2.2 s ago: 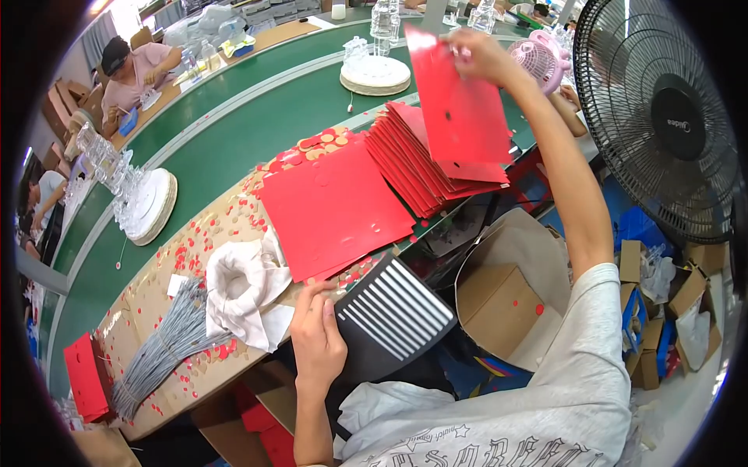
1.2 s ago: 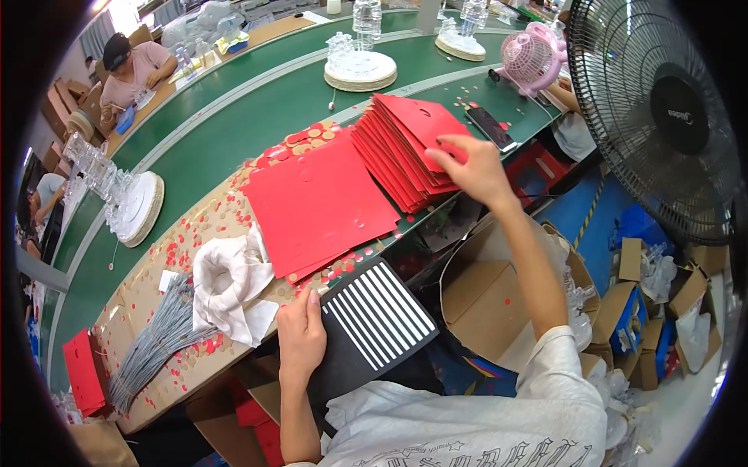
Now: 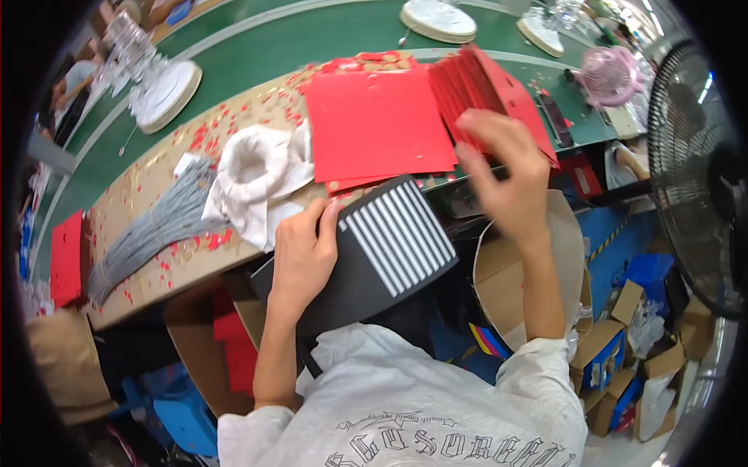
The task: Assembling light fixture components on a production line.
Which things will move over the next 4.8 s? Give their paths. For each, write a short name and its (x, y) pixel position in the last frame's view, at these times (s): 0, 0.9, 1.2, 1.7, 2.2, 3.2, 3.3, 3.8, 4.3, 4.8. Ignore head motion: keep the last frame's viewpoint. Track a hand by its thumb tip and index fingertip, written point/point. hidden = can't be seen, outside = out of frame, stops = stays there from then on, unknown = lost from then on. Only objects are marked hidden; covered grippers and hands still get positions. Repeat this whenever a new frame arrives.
red die-cut sheet: (376, 124) (376, 124) (376, 124) (376, 124) (376, 124) (376, 124) (376, 124) (371, 107) (545, 77) (523, 106)
black adhesive pad sheet with white stripes: (360, 257) (327, 272) (326, 265) (342, 257) (352, 238) (360, 228) (358, 230) (368, 228) (389, 254) (380, 231)
left hand: (332, 204)/(325, 221) (344, 214)/(340, 224) (341, 212)/(334, 225) (344, 211)/(339, 207) (359, 196)/(355, 195) (362, 197)/(358, 186) (363, 199)/(359, 190) (367, 201)/(363, 200) (338, 214)/(347, 219) (353, 186)/(354, 192)
right hand: (461, 151)/(467, 124) (365, 245)/(364, 235) (360, 242)/(358, 229) (367, 161)/(368, 156) (351, 137)/(353, 133) (376, 81)/(374, 69) (375, 85)/(372, 74) (373, 64)/(357, 37) (536, 41)/(519, 23) (474, 94)/(464, 76)

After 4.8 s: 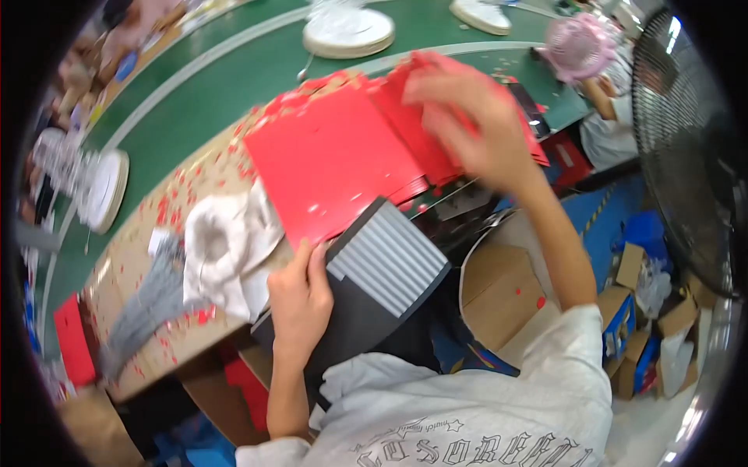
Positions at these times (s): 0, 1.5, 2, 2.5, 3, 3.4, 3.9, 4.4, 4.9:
red die-cut sheet: (333, 158) (333, 158) (333, 158) (333, 158) (333, 158) (333, 158) (333, 158) (327, 155) (403, 15)
black adhesive pad sheet with white stripes: (356, 286) (331, 308) (342, 284) (341, 284) (343, 278) (347, 284) (361, 270) (356, 278) (362, 319)
small black adhesive pad: hidden hidden (300, 192) (302, 201) (302, 201) (302, 201) (302, 201) (302, 201) (374, 28)
left hand: (319, 246)/(323, 250) (313, 256)/(314, 260) (329, 245)/(328, 245) (337, 249)/(332, 247) (340, 248)/(334, 241) (349, 249)/(343, 247) (363, 249)/(355, 230) (366, 241)/(358, 226) (315, 288)/(313, 291)
right hand: (433, 117)/(418, 98) (347, 281)/(345, 273) (311, 185)/(314, 182) (316, 177)/(313, 169) (326, 138)/(322, 127) (325, 131)/(317, 117) (337, 107)/(316, 78) (333, 93)/(320, 79) outside

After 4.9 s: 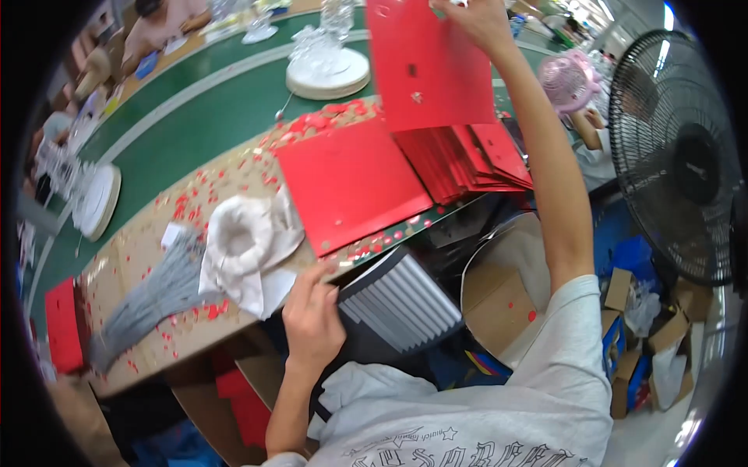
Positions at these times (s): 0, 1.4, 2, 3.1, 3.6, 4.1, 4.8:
red die-cut sheet: (430, 61) (496, 145) (496, 145) (496, 145) (496, 145) (496, 145) hidden
red die-cut sheet: (352, 184) (352, 184) (352, 184) (352, 184) (352, 184) (352, 179) (496, 144)
black adhesive pad sheet with white stripes: (376, 318) (338, 313) (350, 310) (355, 290) (355, 291) (356, 288) (384, 317)
left hand: (334, 288)/(332, 291) (337, 262)/(335, 271) (353, 259)/(343, 260) (357, 257)/(348, 256) (359, 257)/(349, 257) (360, 257)/(353, 254) (343, 271)/(341, 287)
right hand: (438, 2)/outside (372, 305)/(372, 294) (343, 203)/(344, 199) (349, 158)/(341, 149) (341, 154)/(335, 145) (345, 140)/(329, 120) (493, 118)/(480, 98)

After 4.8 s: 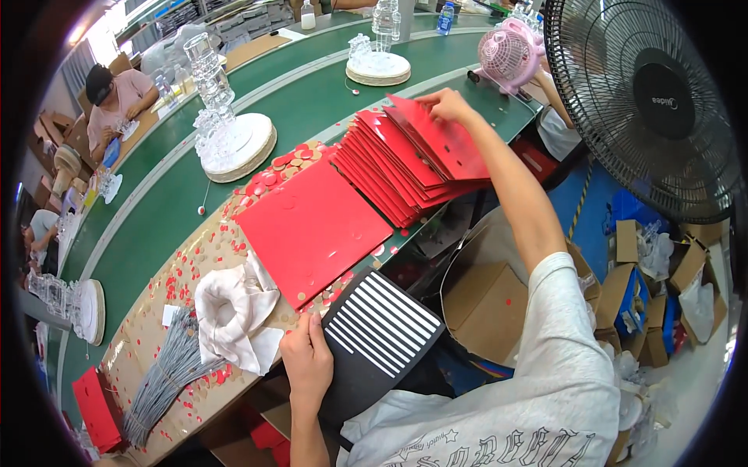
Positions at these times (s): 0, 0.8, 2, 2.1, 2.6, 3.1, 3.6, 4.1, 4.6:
red die-cut sheet: (444, 138) (429, 144) (429, 144) (429, 144) (429, 144) (429, 144) (429, 144) hidden hidden
red die-cut sheet: (312, 229) (312, 229) (312, 229) (312, 229) (312, 229) (314, 223) (301, 107) (448, 131) (445, 141)
black adhesive pad sheet with white stripes: (365, 348) (333, 351) (331, 333) (333, 332) (336, 328) (348, 321) (355, 332) (360, 331) (339, 324)
small black adhesive pad: hidden hidden (289, 260) (289, 261) (294, 261) (294, 261) (265, 138) (438, 137) hidden
left hand: (312, 316)/(317, 330) (321, 308)/(321, 322) (322, 296)/(316, 293) (326, 295)/(317, 290) (332, 298)/(324, 291) (336, 292)/(324, 287) (305, 318)/(306, 314) (301, 314)/(308, 312) (291, 296)/(295, 307)
right hand: (432, 113)/(414, 97) (371, 344)/(361, 340) (293, 256)/(291, 251) (292, 256)/(286, 247) (305, 213)/(295, 203) (296, 190)/(284, 167) (329, 11)/outside (431, 101)/(426, 92) (382, 113)/(377, 98)

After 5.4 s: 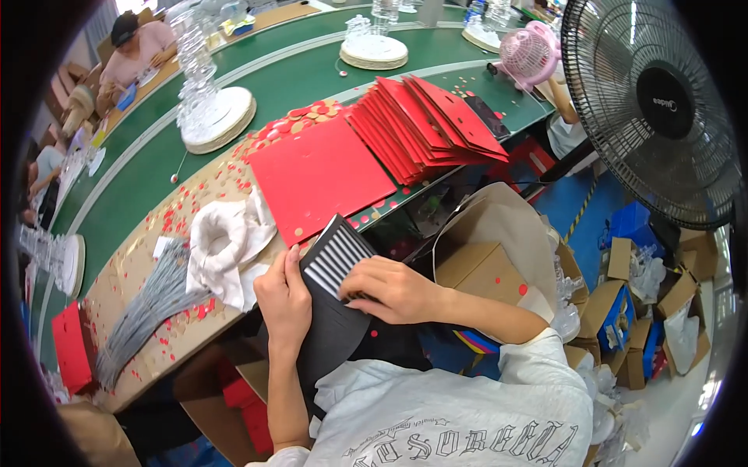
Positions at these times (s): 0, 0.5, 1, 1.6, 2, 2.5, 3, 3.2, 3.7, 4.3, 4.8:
black adhesive pad sheet with white stripes: (333, 298) (324, 312) (326, 276) (328, 275) (327, 269) (329, 272) (365, 278) (365, 285) (91, 232) (96, 255) (96, 255)
clear tower lamp with round white base: (215, 107) (215, 107) (215, 107) (215, 107) (215, 107) (215, 107) (215, 107) (215, 107) (215, 107) (215, 107) (139, 89)
left hand: (291, 250)/(298, 259) (312, 265)/(307, 267) (321, 241)/(317, 238) (325, 243)/(318, 236) (324, 240)/(320, 230) (323, 239)/(317, 234) (336, 261)/(326, 259) (333, 265)/(322, 264) (43, 218)/(48, 234) (151, 196)/(139, 181) (138, 69)/(133, 69)
right hand: (353, 306)/(343, 292) (322, 212)/(323, 205) (302, 206)/(301, 203) (316, 167)/(307, 155) (298, 148)/(305, 143) (309, 143)/(295, 126) (312, 143)/(304, 128) (321, 159)/(313, 148) (336, 163)/(326, 143) (310, 163)/(303, 147) (251, 149)/(253, 178)

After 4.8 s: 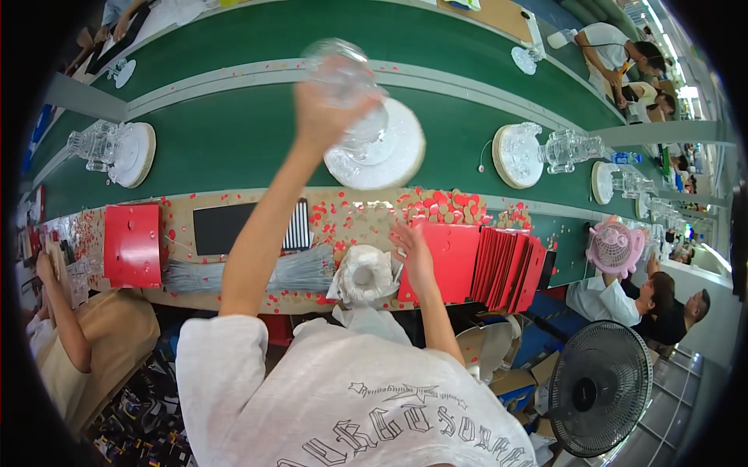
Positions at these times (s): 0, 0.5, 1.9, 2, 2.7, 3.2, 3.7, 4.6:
red die-cut sheet: (442, 262) (442, 262) (442, 262) (442, 262) (442, 262) (442, 262) (448, 256) (387, 294)
clear tower lamp with round white base: (367, 131) (425, 260) (373, 260) (369, 262) (357, 265) (357, 249) (364, 252) hidden
left hand: (374, 94)/(360, 68) (292, 250)/(324, 245) (305, 300)/(299, 278) (298, 303)/(288, 281) (324, 348)/(331, 356) (321, 329)/(335, 346) (337, 334)/(349, 351) (304, 363)/(352, 364)
right hand: (417, 225)/(398, 223) (494, 237)/(472, 217) (377, 360)/(378, 362) (369, 364)/(370, 366) (354, 369)/(360, 368) (404, 266)/(435, 243) (411, 267)/(434, 243) (460, 285)/(463, 251)

